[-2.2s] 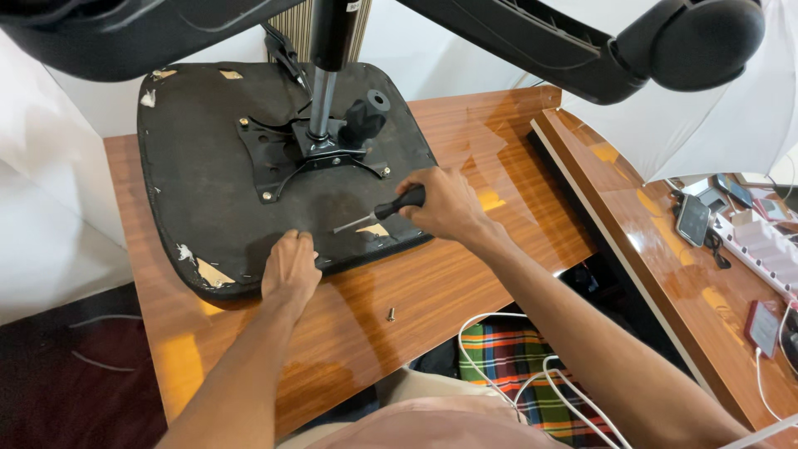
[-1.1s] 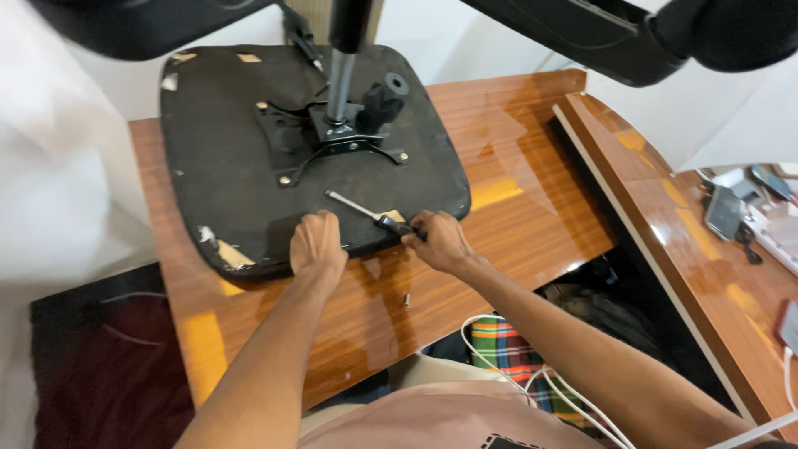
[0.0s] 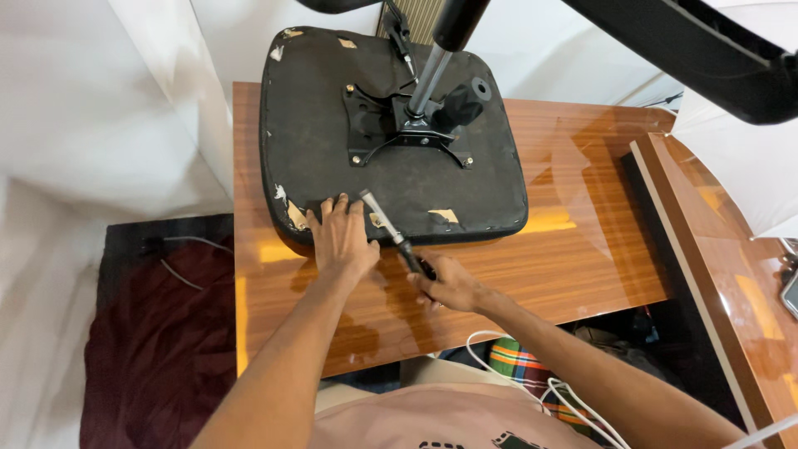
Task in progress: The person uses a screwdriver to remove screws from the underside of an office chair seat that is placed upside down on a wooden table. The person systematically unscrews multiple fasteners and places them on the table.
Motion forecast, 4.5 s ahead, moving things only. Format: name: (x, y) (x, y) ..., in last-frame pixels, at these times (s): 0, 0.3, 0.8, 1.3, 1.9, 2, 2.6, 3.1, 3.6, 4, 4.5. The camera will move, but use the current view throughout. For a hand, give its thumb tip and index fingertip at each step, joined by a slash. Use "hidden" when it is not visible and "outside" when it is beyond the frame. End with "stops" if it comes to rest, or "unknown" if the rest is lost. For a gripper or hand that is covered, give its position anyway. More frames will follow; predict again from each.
black-handled screwdriver: (403, 246) (411, 237) (443, 231) (450, 220) (432, 197) (432, 192) (424, 176) (411, 174) (412, 174) (417, 177) (409, 179)
left hand: (373, 245)/(355, 205) (377, 244)/(353, 198) (379, 209)/(379, 200) (365, 228)/(370, 213) (373, 226)/(376, 214) (373, 224)/(374, 215) (379, 215)/(374, 218) (380, 218)/(376, 214) (381, 219)/(377, 218) (376, 219)/(376, 213) (377, 222)/(376, 220)
right hand: (413, 278)/(416, 275) (414, 264)/(413, 264) (448, 260)/(447, 262) (465, 248)/(462, 234) (445, 227)/(457, 210) (447, 218)/(461, 202) (442, 171)/(451, 129) (418, 168)/(432, 125) (422, 173)/(428, 131) (424, 173)/(437, 129) (414, 171)/(428, 130)

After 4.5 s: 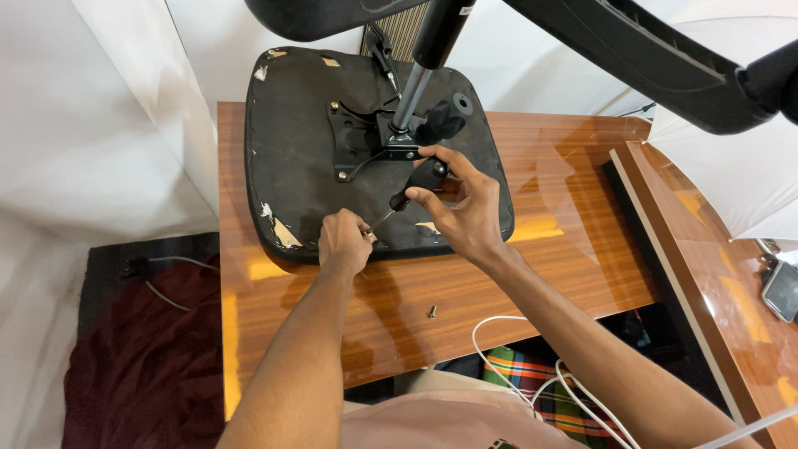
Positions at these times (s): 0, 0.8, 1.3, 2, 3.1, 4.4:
black-handled screwdriver: (403, 198) (395, 193) (389, 191) (383, 192) (390, 192) (381, 193)
right hand: (407, 190)/(420, 151) (376, 201)/(388, 150) (370, 206)/(389, 149) (369, 214)/(378, 155) (380, 208)/(395, 147) (368, 208)/(381, 145)

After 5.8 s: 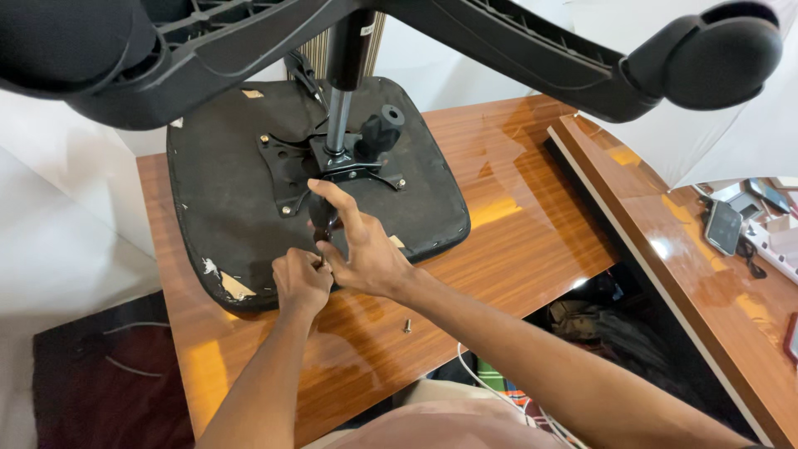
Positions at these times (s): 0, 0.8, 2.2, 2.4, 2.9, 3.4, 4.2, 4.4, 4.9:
right hand: (322, 246)/(316, 181) (320, 247)/(319, 187) (327, 250)/(327, 190) (316, 252)/(324, 187) (314, 251)/(320, 183) (312, 250)/(301, 181) (323, 240)/(331, 178) (322, 234)/(335, 174) (316, 235)/(322, 169)

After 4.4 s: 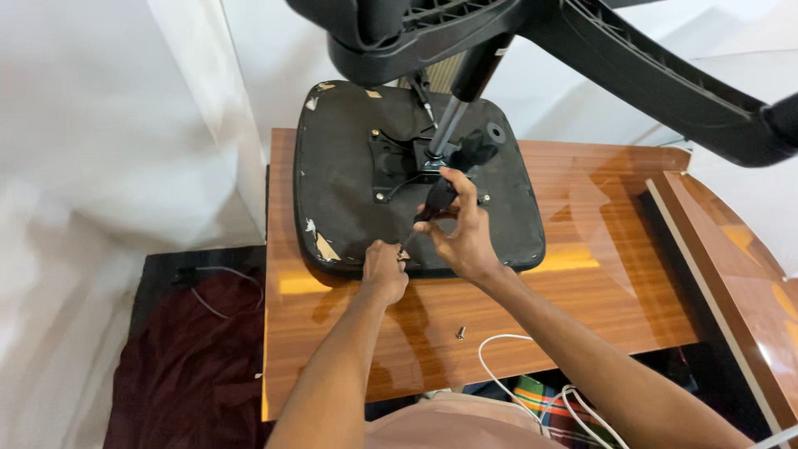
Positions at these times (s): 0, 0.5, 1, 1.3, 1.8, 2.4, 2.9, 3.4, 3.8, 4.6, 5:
right hand: (417, 222)/(445, 170) (411, 222)/(435, 164) (424, 222)/(440, 178) (414, 232)/(424, 189) (413, 222)/(433, 171) (408, 223)/(427, 171) (413, 227)/(431, 176) (416, 223)/(426, 174) (420, 221)/(434, 178) (410, 221)/(431, 170) (410, 222)/(430, 168)

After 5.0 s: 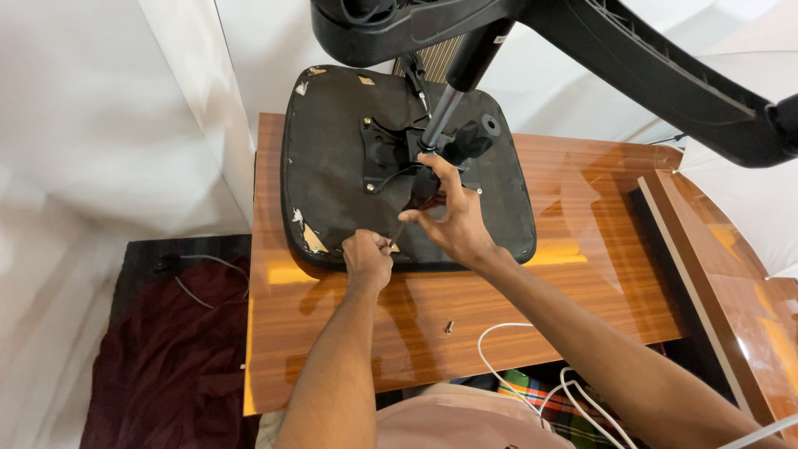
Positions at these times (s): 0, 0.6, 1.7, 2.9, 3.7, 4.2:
right hand: (402, 215)/(423, 159) (403, 220)/(424, 169) (403, 216)/(431, 162) (403, 217)/(415, 160) (400, 209)/(443, 163) (412, 211)/(441, 161)

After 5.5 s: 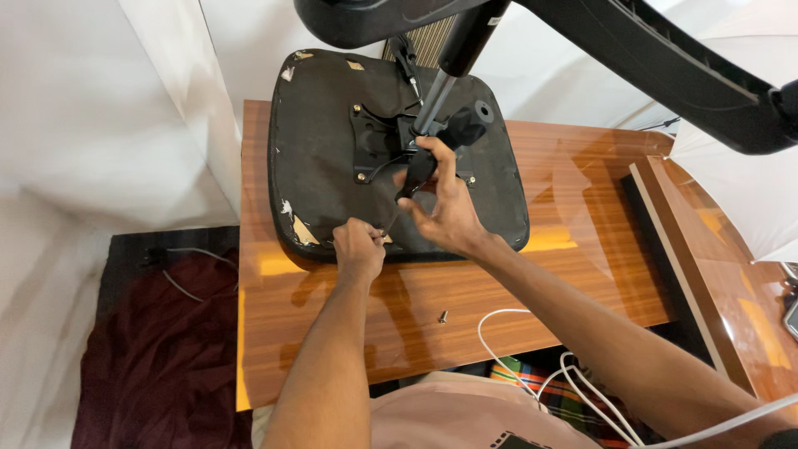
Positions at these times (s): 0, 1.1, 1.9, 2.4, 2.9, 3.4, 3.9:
right hand: (401, 201)/(421, 143) (393, 210)/(424, 153) (394, 208)/(424, 151) (397, 206)/(428, 148) (386, 208)/(413, 149) (393, 205)/(402, 151) (399, 208)/(414, 155)

